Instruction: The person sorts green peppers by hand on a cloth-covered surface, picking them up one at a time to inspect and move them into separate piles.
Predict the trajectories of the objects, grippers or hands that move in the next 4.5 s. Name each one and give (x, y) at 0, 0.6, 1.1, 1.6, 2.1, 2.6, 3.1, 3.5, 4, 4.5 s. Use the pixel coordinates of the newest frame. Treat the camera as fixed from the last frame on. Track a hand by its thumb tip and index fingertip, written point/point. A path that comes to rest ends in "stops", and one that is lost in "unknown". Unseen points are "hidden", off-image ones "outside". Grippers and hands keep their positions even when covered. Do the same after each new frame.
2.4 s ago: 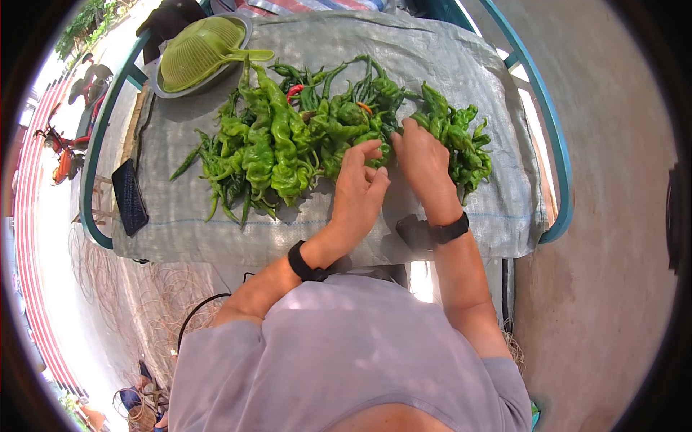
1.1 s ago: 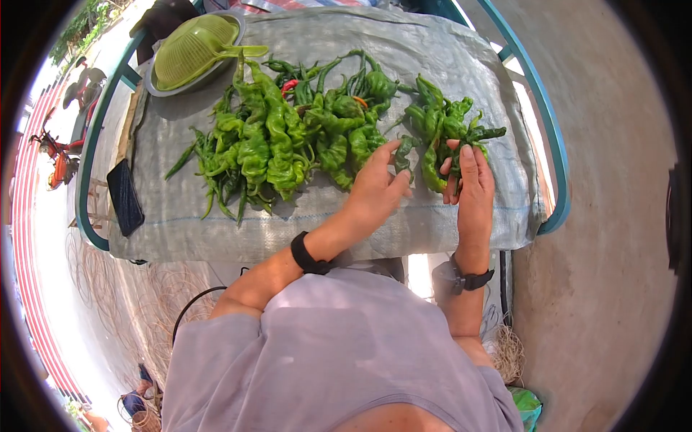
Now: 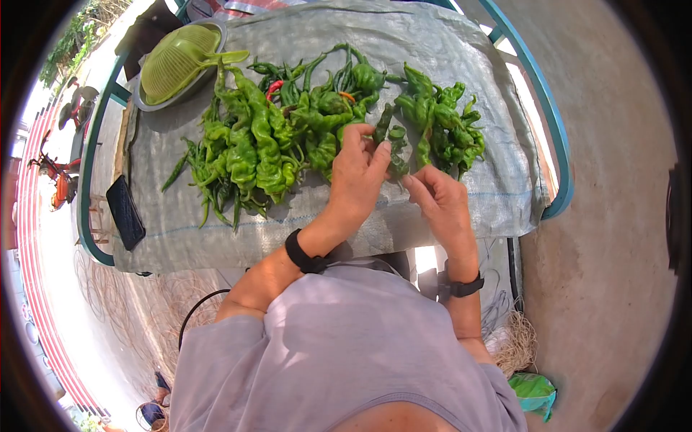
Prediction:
slim dark green pepper: (383, 125) (396, 133) (408, 140) (408, 140) hidden hidden hidden hidden hidden hidden
stubby wrinkled green pepper: (368, 78) (368, 78) (366, 73) (393, 75) (409, 148) (408, 139) hidden hidden hidden hidden
curved wrinkled green pepper: hidden hidden hidden hidden hidden hidden hidden (345, 136) (349, 136) (397, 129)
left hand: (388, 144)/(378, 135) (411, 140)/(408, 122) (384, 98)/(376, 79) (385, 84)/(389, 67) (388, 141)/(395, 136) (379, 146)/(375, 130) (370, 178)/(371, 153) (362, 210)/(367, 182) (357, 232)/(362, 208) (355, 194)/(357, 171)
right hand: (407, 186)/(411, 187) (439, 180)/(438, 184) (435, 187)/(434, 188) (441, 175)/(440, 173) (421, 166)/(425, 159) (428, 154)/(427, 160) (395, 107)/(408, 114) (354, 131)/(365, 121) (354, 156)/(368, 145) (411, 145)/(419, 134)

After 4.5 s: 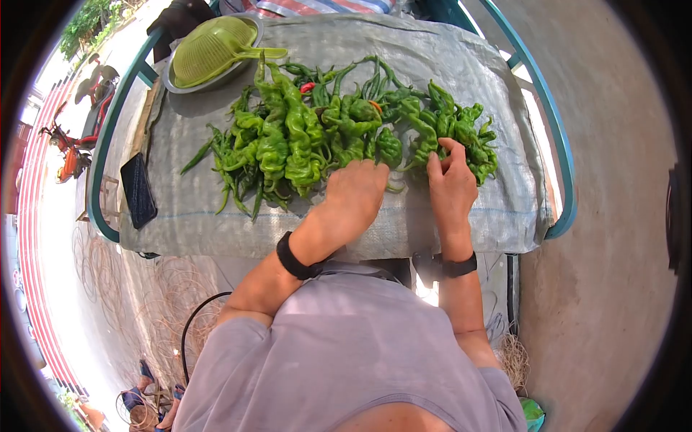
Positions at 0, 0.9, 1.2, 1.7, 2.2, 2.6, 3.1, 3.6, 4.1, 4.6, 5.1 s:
short plump green pepper: (388, 147) (411, 132) (438, 121) (443, 125) (443, 125) hidden hidden hidden hidden hidden hidden
long green pepper with curled stem: hidden (369, 149) (371, 149) (403, 137) (419, 154) (448, 169) (436, 147) hidden hidden hidden hidden
small pale green pepper: hidden hidden hidden hidden hidden (365, 112) (378, 99) (395, 142) (384, 149) (386, 147) (384, 160)
left hand: (376, 197)/(381, 175) (378, 200)/(385, 186) (378, 194)/(388, 187) (415, 176)/(415, 161) (402, 165)/(411, 139) (361, 145)/(366, 133) (365, 116)/(358, 104) (393, 157)/(382, 141) (386, 163)/(378, 149) (388, 162)/(373, 139) (390, 176)/(387, 157)
right hand: (433, 156)/(440, 147) (423, 142)/(431, 138) (453, 140)/(460, 133) (428, 176)/(429, 155) (430, 184)/(427, 169) (488, 196)/(478, 182) (444, 169)/(446, 151) (417, 112)/(421, 103) (423, 108)/(428, 106) (437, 140)/(436, 133) (426, 158)/(426, 151)

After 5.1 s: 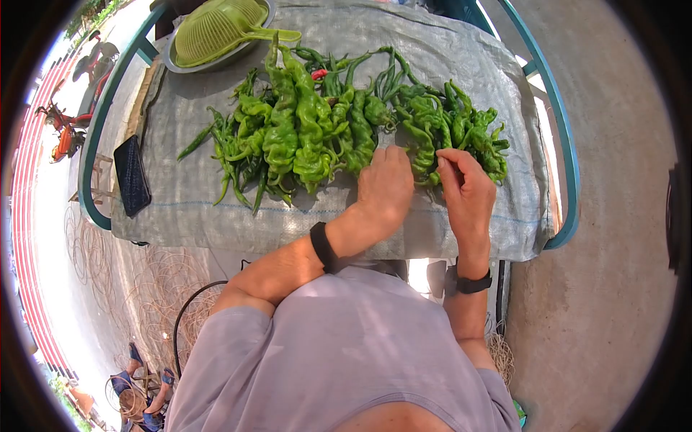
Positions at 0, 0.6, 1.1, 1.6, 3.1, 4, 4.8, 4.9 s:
small pale green pepper: (398, 161) (394, 177) (394, 177) hidden hidden hidden hidden hidden
broad green pepper: (376, 110) (378, 112) (431, 125) (429, 120) hidden hidden hidden hidden
left hand: (401, 176)/(400, 156) (376, 176)/(374, 162) (377, 173)/(375, 159) (365, 168)/(370, 132) (371, 166)/(375, 134) (370, 149)/(370, 108) stops
right hand: (443, 163)/(443, 156) (393, 121)/(403, 125) (467, 154)/(455, 156) (404, 186)/(409, 185) (475, 176)/(474, 171) (453, 172)/(467, 153) (430, 163)/(436, 145) (428, 164)/(432, 146)

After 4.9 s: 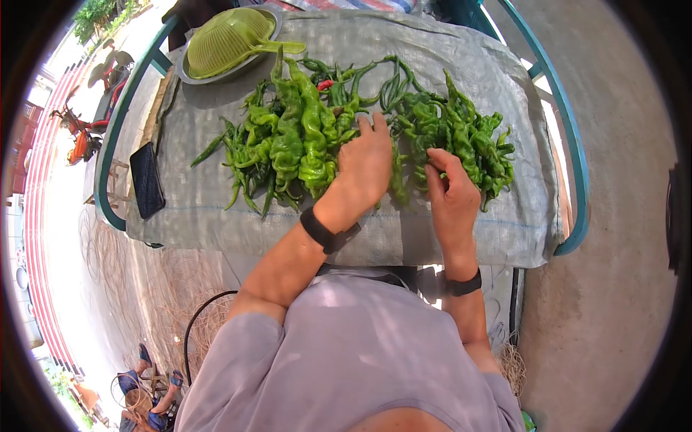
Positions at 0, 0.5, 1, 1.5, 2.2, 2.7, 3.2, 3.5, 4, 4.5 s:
tapered dark green pepper: hidden hidden (407, 136) (415, 140) (429, 142) hidden hidden hidden hidden hidden
long ridged light green pepper: hidden hidden hidden hidden (412, 156) (426, 134) stops
left hand: (374, 152)/(371, 112) (384, 135)/(381, 120) (385, 111)/(380, 98) (358, 190)/(366, 179) (372, 157)/(386, 142) (378, 162)/(382, 158) (370, 163)/(376, 158) (367, 165)/(370, 155) (339, 160)/(342, 147) (340, 160)/(343, 148)
right hand: (429, 169)/(433, 151) (421, 176)/(420, 164) (414, 162)/(421, 141) (433, 164)/(439, 152) (427, 182)/(427, 184) (457, 169)/(457, 164) (444, 179)/(443, 171) (432, 174)/(435, 163) (368, 156)/(368, 146) (423, 149)/(422, 143)

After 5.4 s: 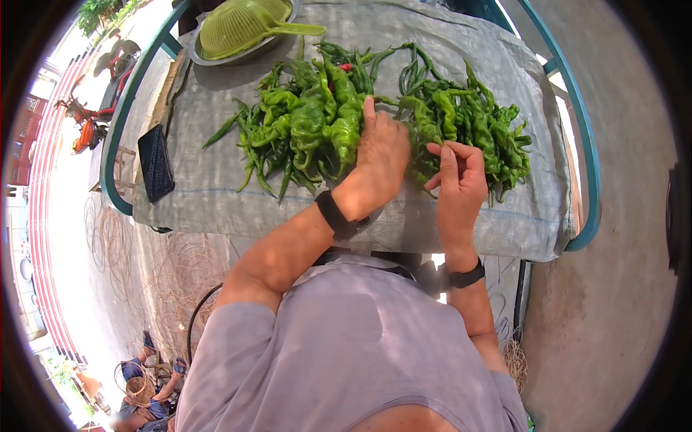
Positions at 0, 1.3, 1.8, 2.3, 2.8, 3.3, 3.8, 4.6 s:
large wrinkled light green pepper: (347, 113) (347, 113) (343, 87) (393, 97) (459, 102) (465, 118) stops
left hand: (388, 152)/(392, 131) (414, 129)/(416, 114) (362, 137)/(367, 111) (386, 127)/(386, 102) (423, 159)/(426, 134) (371, 128)/(367, 91) (392, 130)/(382, 83) (381, 117)/(385, 94)
right hand: (447, 149)/(445, 146) (436, 159)/(440, 151) (429, 163)/(432, 153) (408, 169)/(408, 153) (433, 170)/(440, 154) (480, 175)/(488, 162) (503, 175)/(507, 159) (508, 166)/(507, 151)

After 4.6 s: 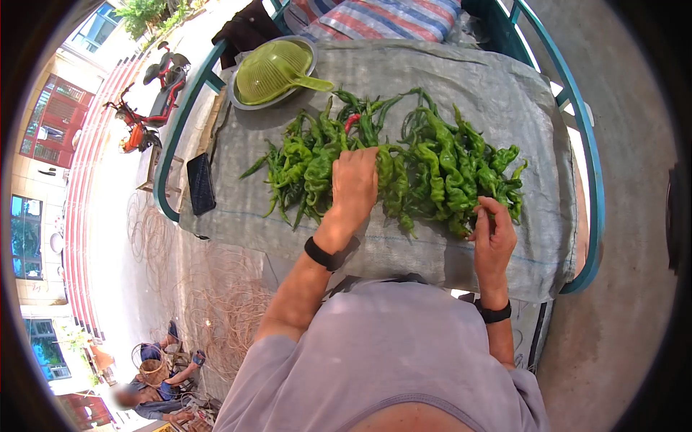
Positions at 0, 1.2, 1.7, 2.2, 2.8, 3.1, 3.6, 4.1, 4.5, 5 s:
bent light green pepper: hidden hidden hidden hidden hidden (337, 169) (362, 175) (348, 186) (378, 173) hidden
thick twisted green pepper: hidden hidden hidden hidden hidden hidden hidden (329, 162) (319, 161) (354, 167)
left hand: (372, 167)/(375, 148) (369, 178)/(380, 170) (384, 171)/(380, 161) (385, 188)/(382, 177) (349, 207)/(352, 190) (325, 196)/(330, 181) (334, 197)/(339, 185) (337, 201)/(347, 197) (340, 190)/(341, 178) (341, 202)/(329, 195)
right hand: (481, 212)/(481, 199) (470, 218)/(469, 210) (471, 221)/(469, 212) (443, 220)/(441, 209) (370, 157)/(367, 147) (362, 199)/(352, 189) (362, 204)/(355, 200) (385, 184)/(390, 176) (416, 184)/(418, 189) (360, 206)/(361, 201)

